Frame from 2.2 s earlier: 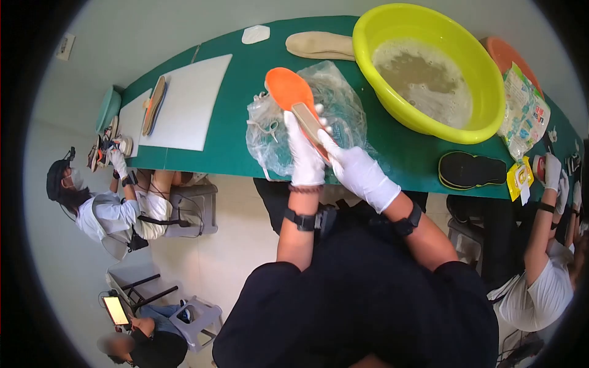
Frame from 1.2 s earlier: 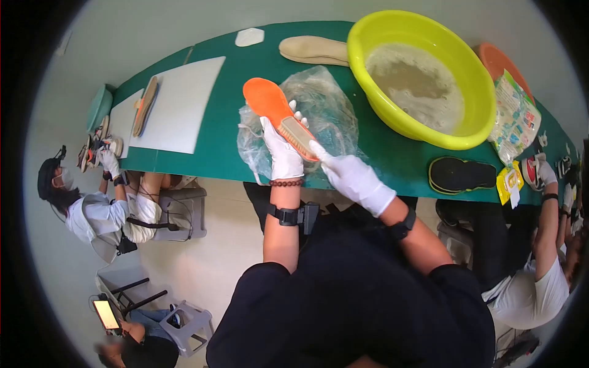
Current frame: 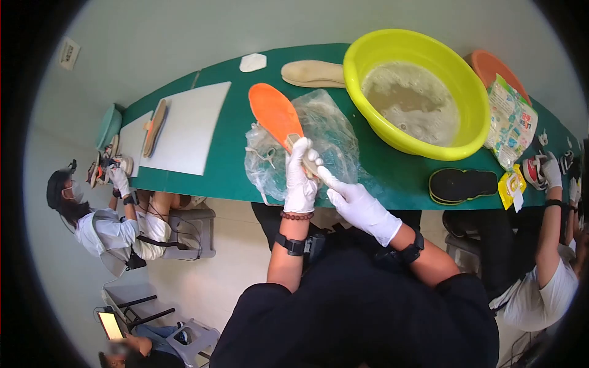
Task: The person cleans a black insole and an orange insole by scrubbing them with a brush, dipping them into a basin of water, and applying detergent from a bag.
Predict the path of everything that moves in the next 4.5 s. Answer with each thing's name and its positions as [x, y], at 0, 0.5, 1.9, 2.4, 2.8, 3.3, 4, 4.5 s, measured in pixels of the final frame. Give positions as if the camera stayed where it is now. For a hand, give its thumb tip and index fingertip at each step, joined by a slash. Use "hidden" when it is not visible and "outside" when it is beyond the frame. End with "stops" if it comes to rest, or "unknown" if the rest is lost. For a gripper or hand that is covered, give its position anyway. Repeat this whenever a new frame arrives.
orange insole: [283, 124] [300, 119] [261, 142] [266, 139] [265, 133] [264, 140] [282, 137] [291, 137]
beige scrub brush: [316, 170] [313, 155] [308, 192] [303, 181] [306, 182] [327, 190] [348, 153] [334, 148]
left hand: [300, 140]/[306, 143] [317, 154]/[319, 155] [280, 153]/[283, 156] [287, 153]/[288, 154] [294, 154]/[295, 154] [256, 151]/[271, 139] [279, 153]/[302, 138] [305, 164]/[313, 154]
right hand: [331, 194]/[322, 168] [331, 179]/[332, 200] [321, 198]/[330, 218] [320, 193]/[329, 214] [320, 194]/[331, 217] [356, 209]/[368, 225] [355, 195]/[360, 201] [334, 187]/[334, 187]

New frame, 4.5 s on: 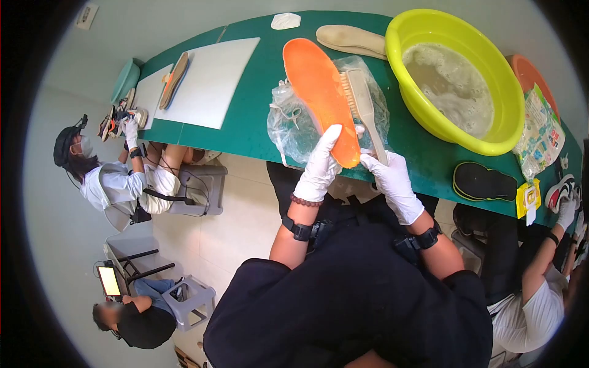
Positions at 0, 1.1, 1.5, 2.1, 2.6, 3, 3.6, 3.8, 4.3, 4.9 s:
orange insole: [323, 98] [328, 117] [328, 118] [333, 117] [338, 114] [337, 115] [336, 119] [339, 118] [344, 116] [336, 112]
beige scrub brush: [367, 117] [374, 117] [372, 118] [378, 115] [368, 118] [367, 119] [365, 121] [371, 120] [375, 122] [366, 130]
left hand: [335, 128]/[344, 120] [320, 123]/[327, 119] [340, 131]/[340, 120] [349, 138]/[348, 122] [336, 129]/[337, 121] [326, 124]/[334, 123] [337, 124]/[339, 126] [330, 125]/[336, 126] [331, 122]/[336, 122] [324, 121]/[330, 117]
right hand: [362, 157]/[361, 158] [372, 159]/[373, 159] [373, 159]/[375, 158] [377, 156]/[380, 156] [372, 160]/[375, 157] [369, 163]/[372, 161] [368, 164]/[373, 164] [371, 162]/[375, 160] [368, 164]/[371, 169] [368, 165]/[365, 167]

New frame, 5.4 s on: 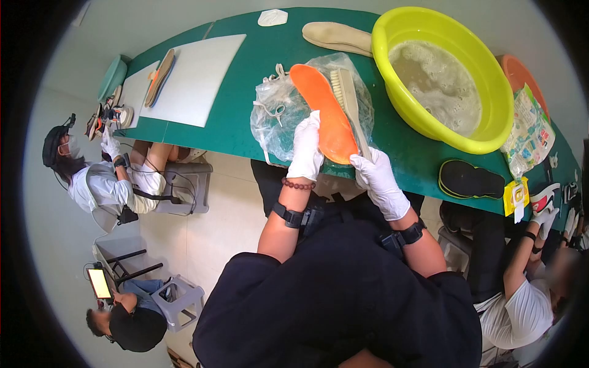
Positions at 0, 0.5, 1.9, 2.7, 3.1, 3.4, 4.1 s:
orange insole: [327, 111] [332, 113] [286, 103] [286, 115] [290, 117] [295, 115] [301, 118]
beige scrub brush: [351, 111] [359, 108] [422, 120] [380, 131] [385, 135] stops
left hand: [317, 112]/[328, 112] [314, 108]/[325, 106] [271, 103]/[290, 87] [257, 110]/[291, 96] [261, 111]/[295, 97] [269, 110]/[301, 99] [276, 111]/[306, 100]
right hand: [352, 158]/[349, 154] [353, 154]/[352, 153] [436, 173]/[426, 155] [410, 172]/[405, 160] [463, 207]/[463, 169] [453, 221]/[455, 186] [540, 155]/[551, 167]

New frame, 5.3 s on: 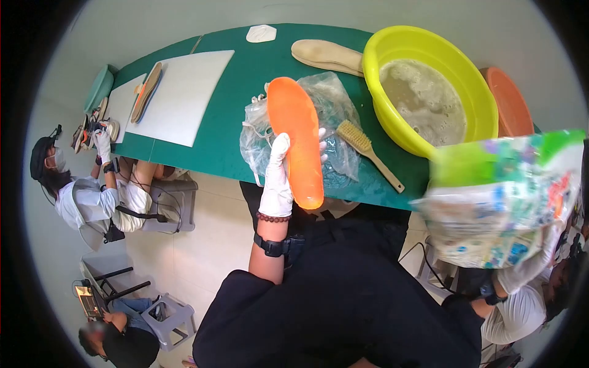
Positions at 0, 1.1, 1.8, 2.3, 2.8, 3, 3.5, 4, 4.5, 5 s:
orange insole: [298, 140] [175, 125] [214, 147] [307, 158] [308, 161] [309, 162] [311, 162] [300, 163] [298, 139] [305, 139]
printed detergent bag: [502, 198] [334, 108] [321, 92] [382, 96] [372, 98] [375, 99] [371, 114] [373, 130] [496, 153] [524, 168]
left hand: [282, 136]/[307, 124] [250, 131]/[207, 109] [181, 137]/[206, 109] [282, 138]/[312, 136] [284, 143]/[314, 136] [285, 143]/[315, 136] [289, 140]/[316, 134] [273, 133]/[294, 117] [270, 128]/[304, 115] [279, 129]/[312, 118]
right hand: [550, 230]/[552, 216] [384, 180]/[398, 152] [359, 171]/[359, 138] [399, 158]/[420, 133] [399, 152]/[413, 126] [402, 156]/[419, 129] [411, 164]/[434, 136] [415, 186]/[443, 158] [479, 194]/[470, 168] [514, 185]/[511, 171]

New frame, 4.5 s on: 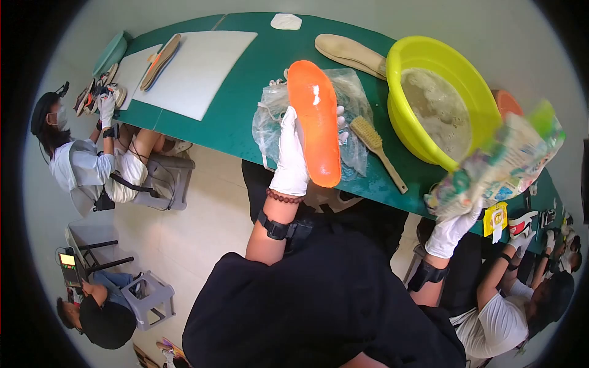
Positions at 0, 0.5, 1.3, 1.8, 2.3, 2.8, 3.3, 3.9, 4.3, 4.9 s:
orange insole: [316, 122] [323, 124] [322, 125] [323, 126] [311, 127] [316, 131] [386, 111] [430, 95] [410, 92] [289, 107]
beige scrub brush: [378, 152] [378, 152] [378, 152] [386, 149] [398, 161] [455, 120] [455, 109] [506, 94] [482, 78] [297, 135]
printed detergent bag: [502, 164] [523, 187] [511, 165] stops
left hand: [290, 107]/[325, 100] [299, 109]/[332, 105] [300, 111]/[329, 105] [298, 112]/[331, 107] [287, 114]/[321, 108] [292, 117]/[326, 109] [369, 83]/[400, 87] [420, 65]/[443, 77] [395, 60]/[424, 71] [268, 104]/[299, 94]
right hand: [481, 202]/[474, 178] [512, 203]/[510, 189] [506, 177]/[506, 174] [396, 179]/[402, 158] [404, 196]/[409, 172] [465, 132]/[466, 128] [461, 122]/[454, 126] [511, 118]/[505, 108] [487, 123]/[487, 93] [321, 161]/[314, 139]

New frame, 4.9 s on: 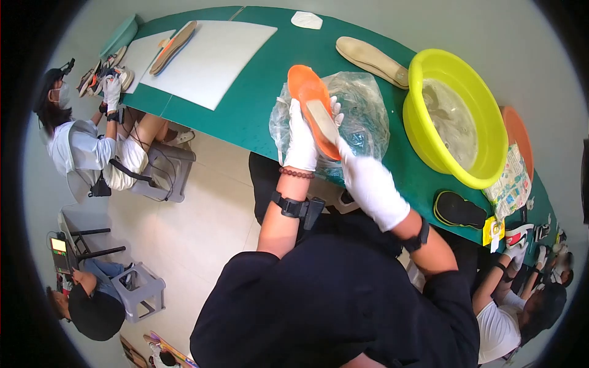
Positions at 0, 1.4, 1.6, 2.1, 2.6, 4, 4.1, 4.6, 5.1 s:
orange insole: [313, 106] [345, 127] [332, 128] [313, 124] [333, 122] [341, 129] [344, 135] [338, 127] [349, 134]
beige scrub brush: [332, 134] [378, 140] [370, 148] [330, 128] [333, 126] [350, 131] [354, 125] [352, 141] [359, 118]
left hand: [293, 99]/[323, 94] [331, 102]/[349, 100] [309, 103]/[341, 99] [288, 102]/[323, 98] [313, 104]/[342, 105] [320, 104]/[343, 107] [322, 106]/[344, 106] [335, 104]/[355, 110] [340, 104]/[361, 101]
right hand: [346, 162]/[340, 140] [382, 166]/[373, 142] [376, 174]/[368, 153] [340, 152]/[332, 130] [351, 150]/[346, 128] [357, 158]/[347, 134] [363, 149]/[355, 126] [353, 163]/[348, 144] [359, 148]/[356, 127]

